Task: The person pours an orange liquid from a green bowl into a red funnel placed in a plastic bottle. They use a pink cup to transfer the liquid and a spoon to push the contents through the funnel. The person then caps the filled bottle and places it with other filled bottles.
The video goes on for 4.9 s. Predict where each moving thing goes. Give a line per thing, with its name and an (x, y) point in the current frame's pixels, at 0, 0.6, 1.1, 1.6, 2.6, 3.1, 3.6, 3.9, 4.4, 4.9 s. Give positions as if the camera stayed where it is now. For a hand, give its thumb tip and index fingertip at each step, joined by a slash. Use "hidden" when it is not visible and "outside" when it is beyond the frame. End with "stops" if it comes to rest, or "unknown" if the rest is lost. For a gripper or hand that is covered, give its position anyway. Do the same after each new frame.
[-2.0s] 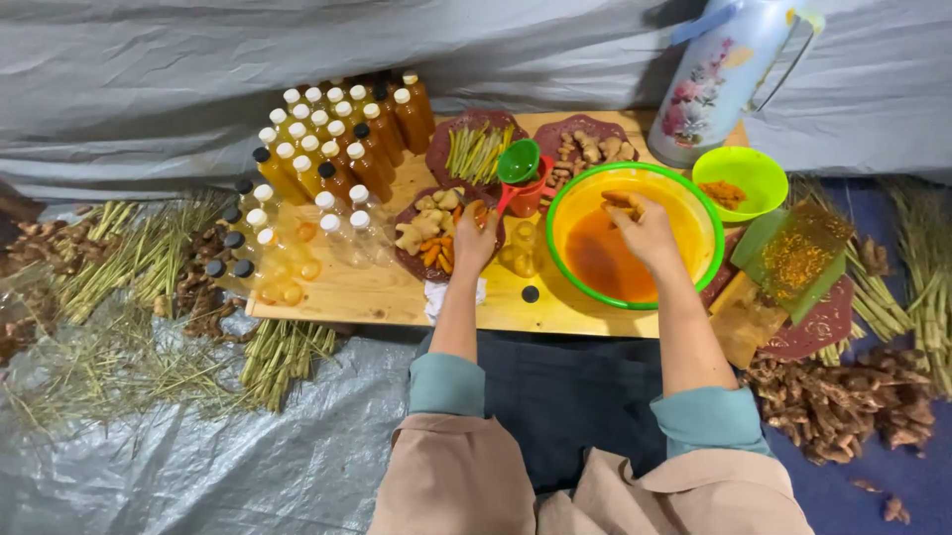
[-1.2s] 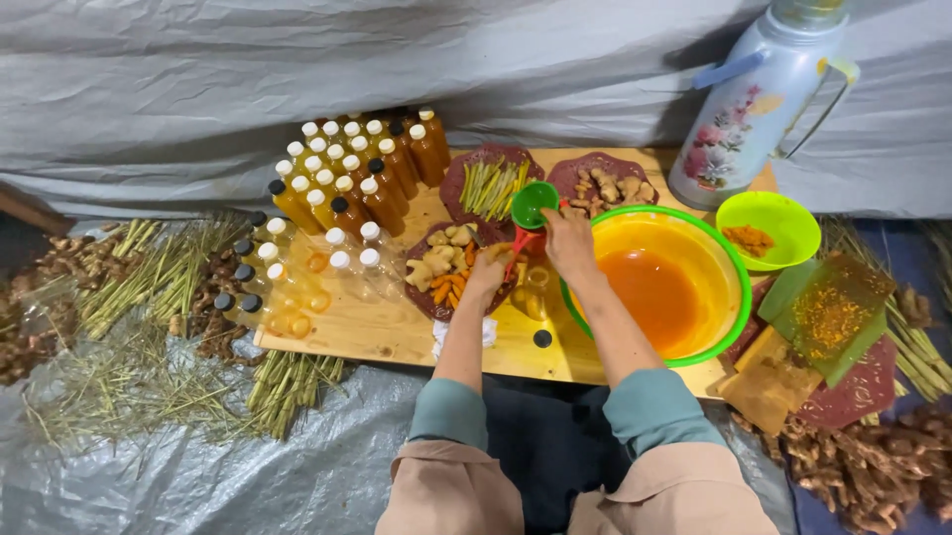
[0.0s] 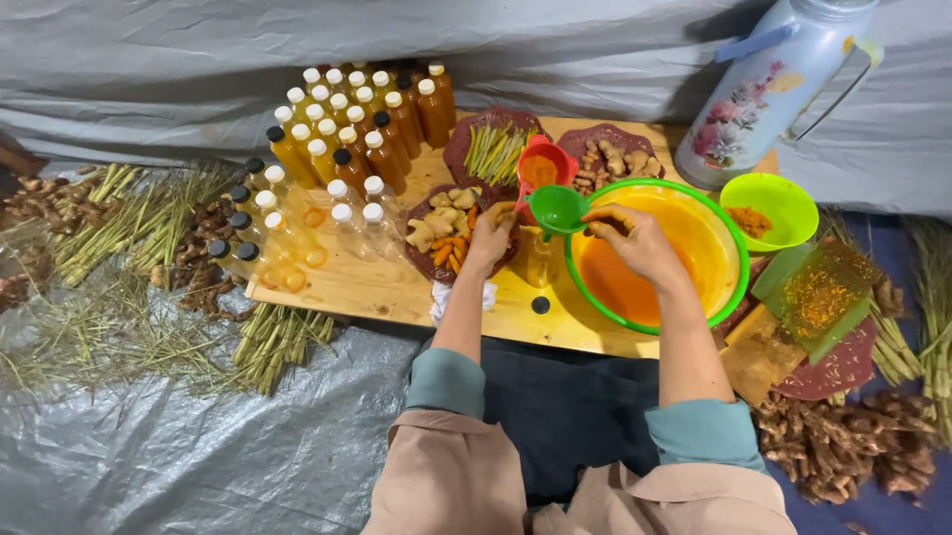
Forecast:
green plastic funnel: (556, 208) (549, 237) stops
red strainer with handle: (543, 169) (541, 167) (535, 155) (533, 171) (556, 215) stops
pink plastic cup: (528, 213) (528, 213) (528, 213) (551, 143) (655, 254) (639, 226) (618, 261) (643, 202) (620, 157) (586, 168)
left hand: (512, 216)/(519, 207) (507, 212)/(513, 201) (500, 199)/(506, 192) (481, 212)/(490, 206) (501, 236)/(509, 222) (498, 234)/(509, 222) (497, 233)/(509, 223) (497, 231)/(507, 221) (506, 236)/(514, 223) (506, 233)/(514, 221)
right hand: (593, 227)/(586, 218) (605, 199)/(602, 190) (574, 202)/(581, 198) (561, 183)/(567, 188) (667, 245)/(673, 247) (639, 244)/(641, 241) (647, 261)/(653, 271) (677, 210)/(676, 221) (641, 192)/(650, 198) (604, 205)/(613, 206)

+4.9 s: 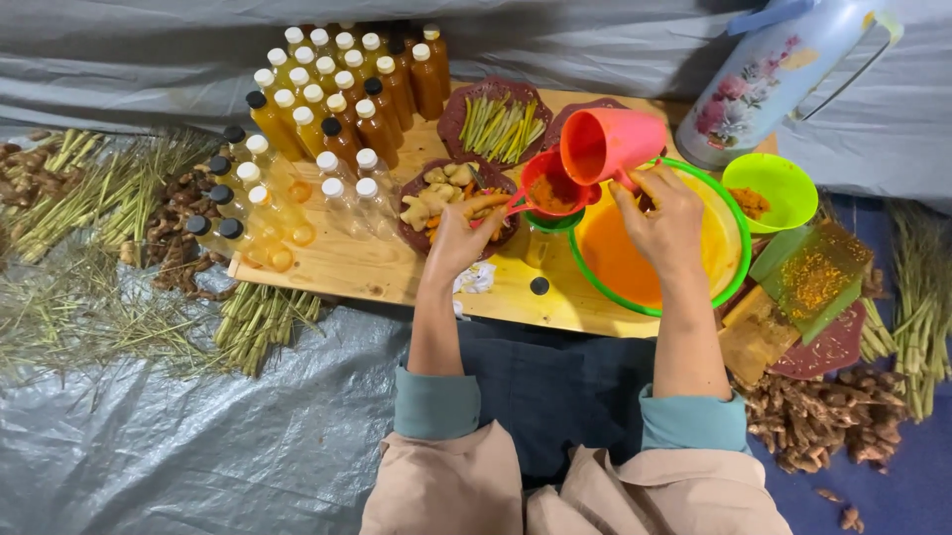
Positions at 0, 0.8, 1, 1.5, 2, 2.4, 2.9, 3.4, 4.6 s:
pink plastic cup: (610, 144) (607, 141) (607, 141) (605, 139) (639, 127) (677, 194) (656, 228) (615, 223) (635, 143)
right hand: (612, 184)/(623, 185) (605, 186)/(614, 185) (604, 186)/(615, 185) (603, 186)/(612, 187) (639, 173)/(649, 176) (685, 194)/(700, 208) (666, 215)/(682, 216) (635, 238)/(632, 242) (648, 177)/(652, 179)

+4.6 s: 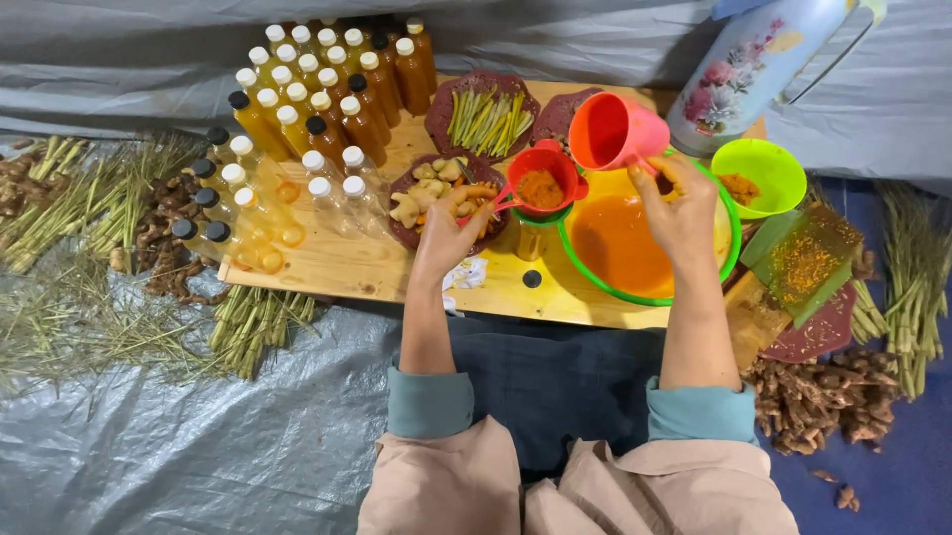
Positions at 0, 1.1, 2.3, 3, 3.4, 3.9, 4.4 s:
pink plastic cup: (617, 132) (597, 135) (631, 158) (626, 158) (627, 160) (640, 158) (661, 168)
right hand: (631, 166)/(636, 168) (587, 182)/(597, 181) (573, 195)/(593, 191) (569, 201)/(588, 189) (571, 202)/(592, 189) (601, 178)/(599, 181) (674, 182)/(663, 199)

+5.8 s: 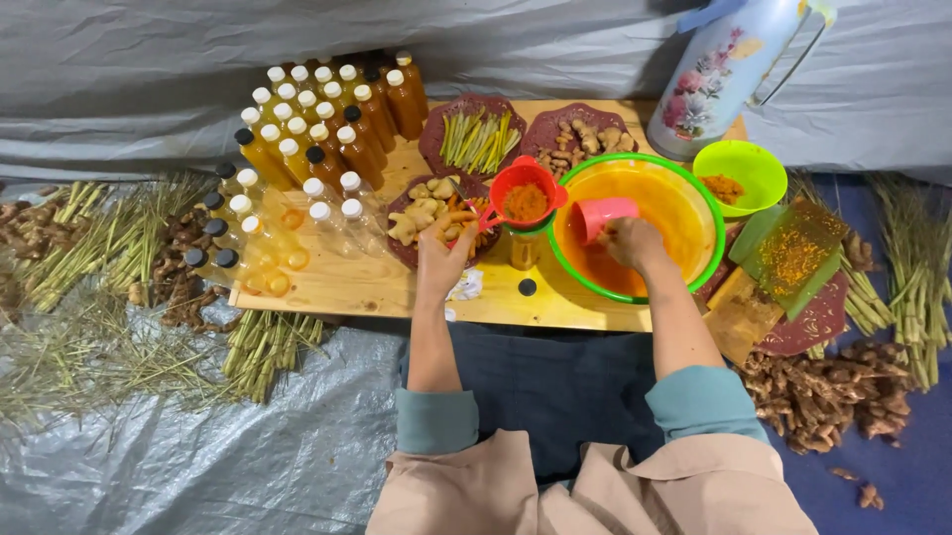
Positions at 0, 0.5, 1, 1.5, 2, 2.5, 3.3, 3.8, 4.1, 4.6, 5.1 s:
pink plastic cup: (604, 218) (628, 195) (623, 142) (576, 157) (570, 162) (567, 161) (644, 229) (646, 205) (601, 210) (603, 225) (611, 150)
right hand: (608, 239)/(609, 240) (656, 200)/(657, 210) (635, 187)/(638, 188) (575, 203)/(579, 202) (565, 207)/(571, 207) (559, 216)/(567, 213) (648, 222)/(659, 224) (633, 218)/(636, 216) (606, 240)/(610, 237) (638, 220)/(636, 222) (636, 185)/(646, 181)

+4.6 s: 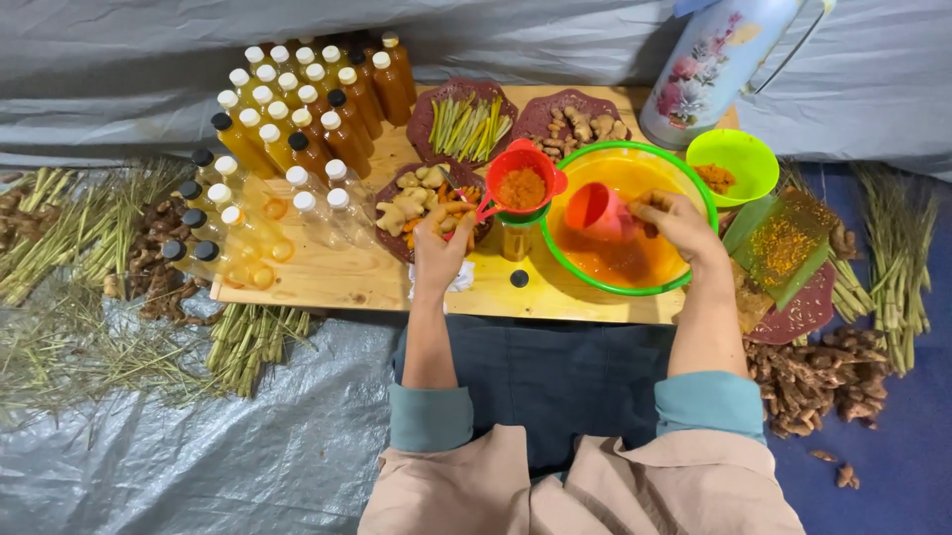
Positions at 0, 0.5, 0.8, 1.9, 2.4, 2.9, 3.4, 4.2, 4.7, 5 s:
pink plastic cup: (599, 213) (611, 136) (593, 132) (569, 135) (608, 114) (657, 116) (656, 121) (648, 130) (633, 217) (643, 195)
right hand: (634, 207)/(633, 210) (636, 172)/(646, 168) (601, 180)/(612, 171) (566, 194)/(567, 192) (626, 170)/(634, 167) (669, 161)/(677, 163) (671, 162)/(677, 166) (667, 166)/(673, 171) (637, 213)/(647, 213) (627, 205)/(633, 205)

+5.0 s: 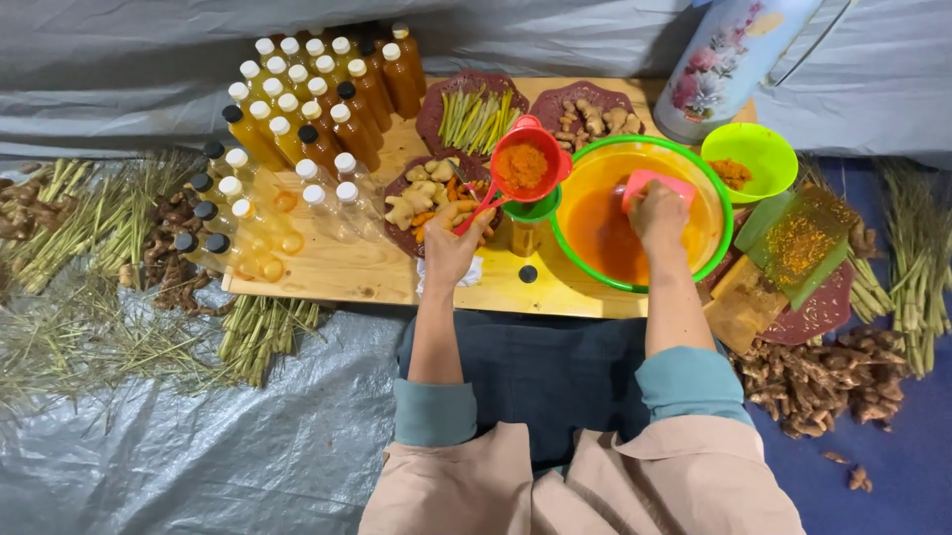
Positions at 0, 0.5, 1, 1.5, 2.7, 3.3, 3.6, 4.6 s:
pink plastic cup: (656, 190) (591, 232) (610, 161) (603, 130) (570, 138) (625, 79) (530, 115) (525, 154)
right hand: (639, 201)/(645, 201) (609, 236)/(608, 236) (642, 174)/(646, 173) (612, 175)/(623, 168) (570, 194)/(573, 193) (624, 119)/(622, 130) (561, 134)/(573, 139) (605, 129)/(608, 116)

